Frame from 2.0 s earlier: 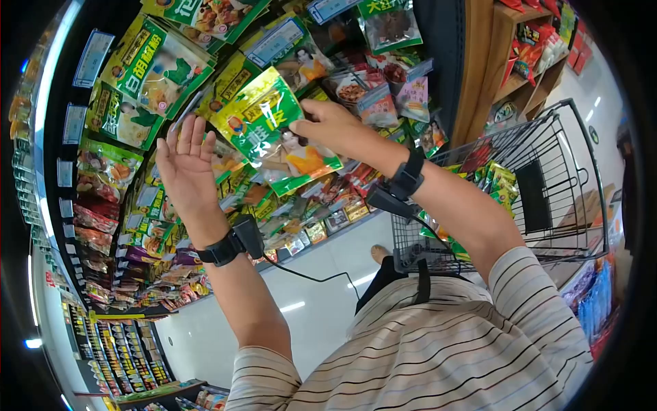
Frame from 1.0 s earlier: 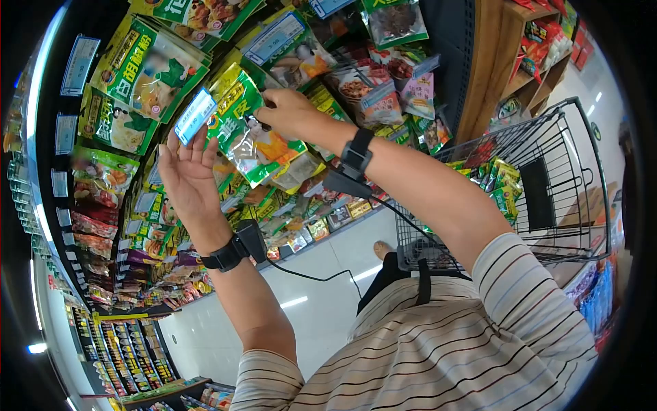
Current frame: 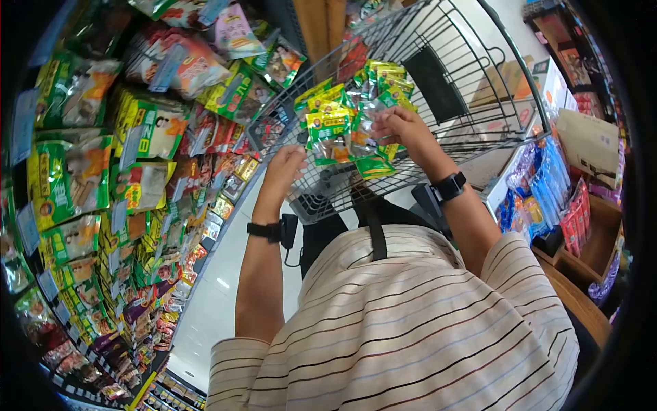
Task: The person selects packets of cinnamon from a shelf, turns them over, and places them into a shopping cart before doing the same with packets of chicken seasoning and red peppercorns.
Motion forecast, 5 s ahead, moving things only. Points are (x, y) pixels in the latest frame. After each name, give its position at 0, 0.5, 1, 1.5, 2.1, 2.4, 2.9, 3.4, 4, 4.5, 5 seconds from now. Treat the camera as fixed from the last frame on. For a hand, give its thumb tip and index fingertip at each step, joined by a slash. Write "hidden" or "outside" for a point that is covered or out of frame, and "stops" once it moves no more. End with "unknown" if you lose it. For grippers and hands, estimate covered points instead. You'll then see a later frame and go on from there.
green and yellow cinnamon packet: (331, 134) (331, 134) (332, 135) (344, 130) (268, 168) (227, 232) (156, 246) (152, 312) (165, 327) (165, 326) (153, 311)
left hand: (300, 148)/(302, 150) (315, 129)/(314, 132) (316, 124)/(313, 122) (330, 128)/(327, 130) (215, 166)/(221, 158) (165, 219)/(172, 198) (168, 249)/(168, 223) (168, 267)/(198, 243) (196, 257)/(236, 254) (193, 261)/(233, 260) (170, 262)/(201, 253)
right hand: (384, 114)/(378, 120) (405, 138)/(399, 143) (398, 147)/(392, 151) (393, 145)/(386, 149) (329, 127)/(316, 111) (255, 156)/(256, 158) (187, 159)/(192, 163) (165, 229)/(162, 211) (175, 233)/(177, 231) (172, 221)/(180, 225) (166, 204)/(163, 202)

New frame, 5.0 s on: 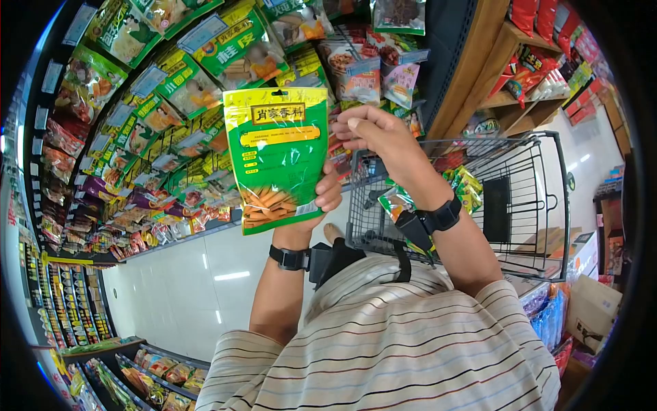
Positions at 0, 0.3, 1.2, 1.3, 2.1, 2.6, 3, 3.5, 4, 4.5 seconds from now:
green and yellow cinnamon packet: (277, 157) (304, 138) (303, 115) (304, 109) (273, 79) (240, 68) (238, 64) (242, 62) (248, 49) (248, 49)
blue and white hinged price tag: (202, 34) (202, 34) (202, 34) (202, 34) (195, 33) (189, 30) (193, 30) (199, 36) stops
left hand: (295, 156)/(327, 168) (284, 145)/(296, 152) (255, 127)/(263, 131) (234, 110)/(242, 107) (163, 52)/(182, 43) (153, 49)/(178, 39) (154, 48)/(176, 38) (160, 53)/(182, 43) (197, 68)/(213, 64) (252, 48)/(238, 25)
right hand: (354, 119)/(340, 120) (356, 114)/(334, 125) (334, 109)/(328, 111) (334, 104)/(329, 107) (298, 73)/(299, 83) (255, 56)/(263, 69) (254, 52)/(263, 63) (261, 48)/(263, 54) (297, 73)/(296, 70) (373, 139)/(366, 136)

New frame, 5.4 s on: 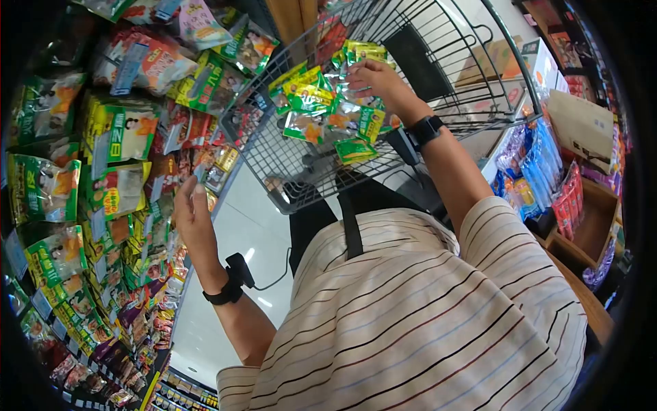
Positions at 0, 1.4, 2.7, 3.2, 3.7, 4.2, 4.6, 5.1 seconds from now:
green and yellow chicken seasoning packet: (355, 151) (353, 141) (208, 180) (202, 192) (153, 204) (82, 254) (98, 264) (96, 268)
left hand: (200, 187)/(194, 177) (274, 183)/(266, 168) (188, 219)/(197, 221) (192, 230)/(196, 224) (155, 231)/(161, 217) (118, 261)/(117, 209) (99, 255)/(111, 217) (99, 255)/(107, 215)
right hand: (357, 69)/(349, 73) (339, 120)/(341, 130) (254, 166)/(245, 167) (245, 171)/(238, 172) (192, 185)/(187, 178) (155, 268)/(116, 259) (145, 213)/(117, 202) (141, 214)/(116, 205)

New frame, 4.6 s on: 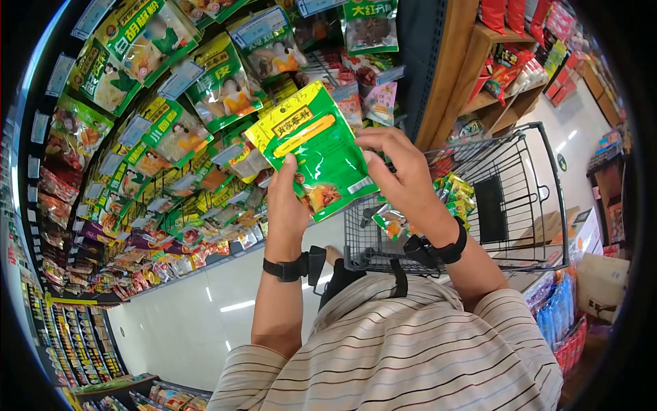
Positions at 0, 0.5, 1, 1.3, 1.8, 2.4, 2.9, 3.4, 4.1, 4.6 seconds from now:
green and yellow chicken seasoning packet: (313, 152) (311, 151) (315, 133) (322, 117) (309, 96) (291, 74) (277, 63) (276, 61) (269, 52) (269, 52)
blue and white hinged price tag: (259, 29) (259, 29) (259, 29) (259, 29) (261, 27) (251, 16) (252, 14) (252, 14) (258, 26) (258, 26)
left hand: (289, 154)/(313, 149) (289, 154)/(310, 146) (327, 148)/(305, 125) (319, 134)/(294, 104) (239, 39)/(248, 35) (211, 30)/(224, 22) (212, 27)/(226, 20) (211, 29)/(227, 21) (303, 129)/(295, 121) (399, 205)/(395, 205)
right hand: (372, 159)/(365, 143) (367, 159)/(359, 144) (313, 161)/(314, 129) (338, 101)/(325, 100) (315, 65)/(308, 68) (308, 48)/(304, 55) (288, 31)/(283, 39) (285, 31)/(287, 34) (355, 147)/(353, 151) (422, 218)/(417, 224)

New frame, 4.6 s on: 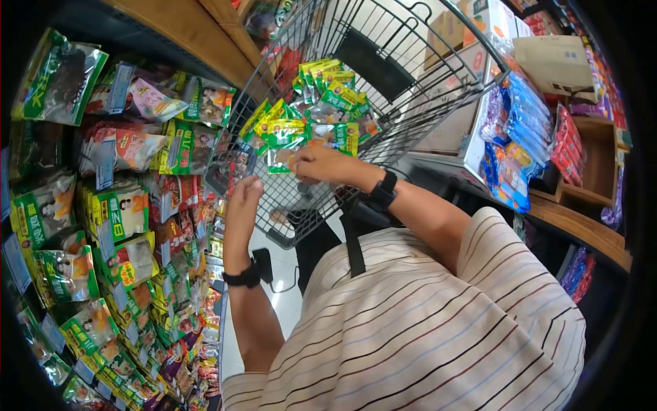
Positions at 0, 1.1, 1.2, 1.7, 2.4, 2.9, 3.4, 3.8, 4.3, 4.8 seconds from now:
green and yellow cinnamon packet: (285, 144) (288, 145) (288, 146) (289, 145) (249, 150) (187, 207) (169, 234) (165, 272) (161, 307) (165, 312)
left hand: (257, 183)/(258, 179) (275, 155)/(264, 150) (275, 154)/(265, 149) (273, 155)/(270, 154) (227, 179)/(230, 177) (190, 251)/(188, 242) (171, 269)/(179, 256) (180, 281)/(185, 252) (172, 298)/(186, 266) (175, 298)/(197, 267)
right hand: (295, 168)/(296, 173) (337, 154)/(336, 160) (338, 153)/(336, 159) (336, 157)/(334, 164) (295, 138)/(292, 132) (225, 181)/(225, 177) (200, 218)/(202, 213) (186, 309)/(174, 301) (151, 255)/(149, 236) (145, 271)/(153, 269)

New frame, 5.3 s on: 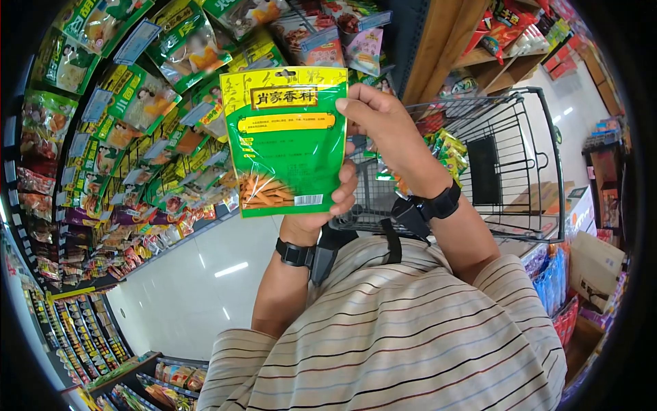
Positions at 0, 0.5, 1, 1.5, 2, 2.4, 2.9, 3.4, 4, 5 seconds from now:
green and yellow cinnamon packet: (287, 141) (268, 148) (237, 148) (243, 128) (213, 99) (217, 74) (179, 68) (175, 62) (185, 45) (218, 45)
left hand: (305, 149)/(352, 145) (283, 152)/(333, 147) (252, 148)/(295, 135) (228, 146)/(240, 141) (154, 123)/(152, 116) (125, 57)/(132, 55) (99, 62)/(115, 50) (100, 61)/(115, 50) (114, 72)/(124, 59) (381, 142)/(373, 134)
right hand: (342, 102)/(337, 108) (332, 104)/(320, 106) (301, 92)/(289, 94) (250, 117)/(249, 116) (240, 78)/(235, 79) (244, 55)/(240, 56) (189, 47)/(190, 48) (183, 42)/(187, 48) (204, 45)/(213, 37) (435, 185)/(427, 187)

